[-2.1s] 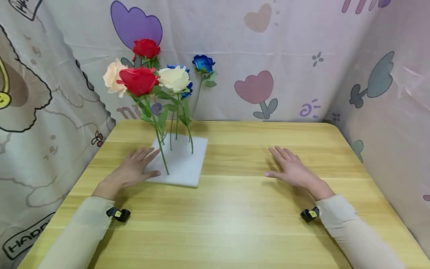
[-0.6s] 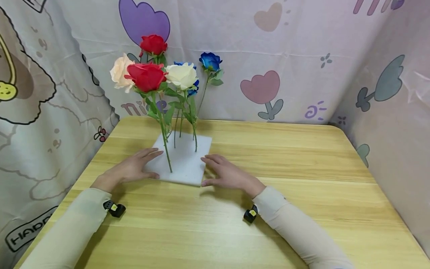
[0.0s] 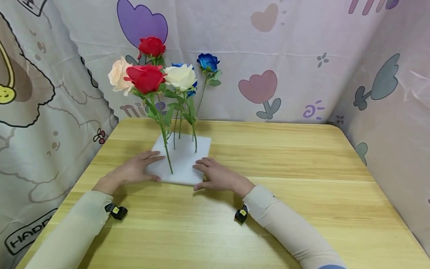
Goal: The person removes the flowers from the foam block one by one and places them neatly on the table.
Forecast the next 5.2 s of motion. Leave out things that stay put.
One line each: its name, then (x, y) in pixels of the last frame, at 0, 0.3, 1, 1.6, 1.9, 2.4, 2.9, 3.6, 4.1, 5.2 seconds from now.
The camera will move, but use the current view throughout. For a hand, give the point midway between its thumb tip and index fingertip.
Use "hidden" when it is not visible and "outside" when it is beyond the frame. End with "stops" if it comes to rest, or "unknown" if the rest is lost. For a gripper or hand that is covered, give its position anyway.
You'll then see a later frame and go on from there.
white foam block: (181, 159) (183, 160) (192, 162) (201, 164) (206, 166) stops
white rose: (188, 107) (190, 108) (203, 110) (220, 112) (227, 113) (227, 112) (227, 112) (225, 113) (223, 112) (230, 110)
large red rose: (159, 117) (161, 118) (174, 121) (193, 123) (201, 124) stops
right hand: (188, 179) (191, 179) (200, 180) (214, 182) (220, 184) (223, 161) (221, 151) (218, 153) (218, 151) (221, 149)

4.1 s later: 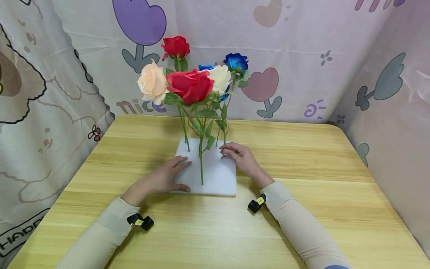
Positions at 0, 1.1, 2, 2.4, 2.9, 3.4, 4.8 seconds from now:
white rose: (224, 111) (231, 109) (237, 109) (245, 105) (249, 102) (257, 106) (267, 128)
right hand: (218, 151) (221, 149) (223, 148) (226, 145) (233, 143) (245, 146) (259, 162)

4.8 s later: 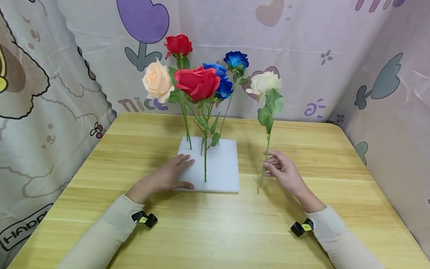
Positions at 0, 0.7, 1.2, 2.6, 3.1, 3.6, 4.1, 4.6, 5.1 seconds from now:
white rose: (269, 126) (261, 137) (257, 143) (245, 153) stops
right hand: (261, 159) (257, 167) (255, 169) (244, 175) (243, 175) (243, 174) (243, 173) (240, 168) (224, 167)

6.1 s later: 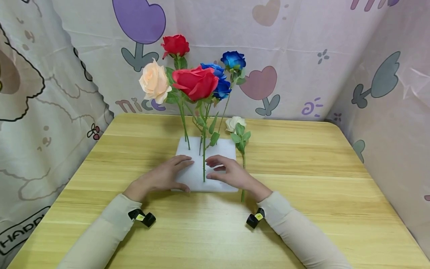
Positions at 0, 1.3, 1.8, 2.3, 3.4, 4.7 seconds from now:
large red rose: (205, 123) (202, 123) (207, 122) (208, 123) (214, 119) (224, 110)
right hand: (202, 170) (197, 177) (199, 176) (200, 176) (200, 171) (215, 167)

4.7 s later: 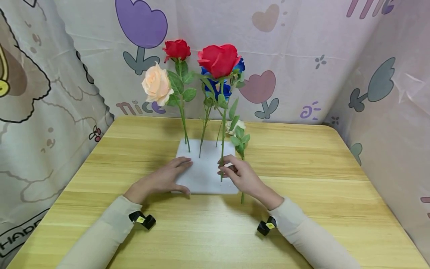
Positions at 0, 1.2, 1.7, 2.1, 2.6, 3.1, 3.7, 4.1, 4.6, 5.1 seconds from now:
large red rose: (224, 112) (252, 119) (259, 126) (263, 132) (262, 142) (261, 148) (261, 154) (261, 159) (259, 163) (256, 164)
right hand: (215, 168) (242, 172) (250, 175) (254, 178) (258, 181) (257, 184) (258, 186) (259, 189) (258, 188) (255, 185)

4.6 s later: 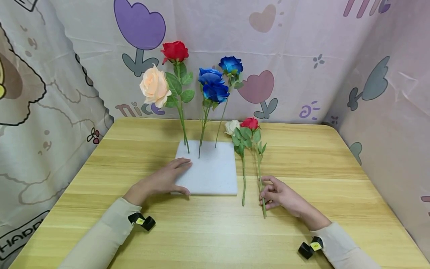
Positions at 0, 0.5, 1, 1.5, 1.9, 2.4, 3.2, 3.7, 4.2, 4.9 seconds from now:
right hand: (258, 188) (254, 185) (250, 185) (249, 180) (250, 182) (251, 175) (231, 157) (224, 146) (218, 138) (214, 137)

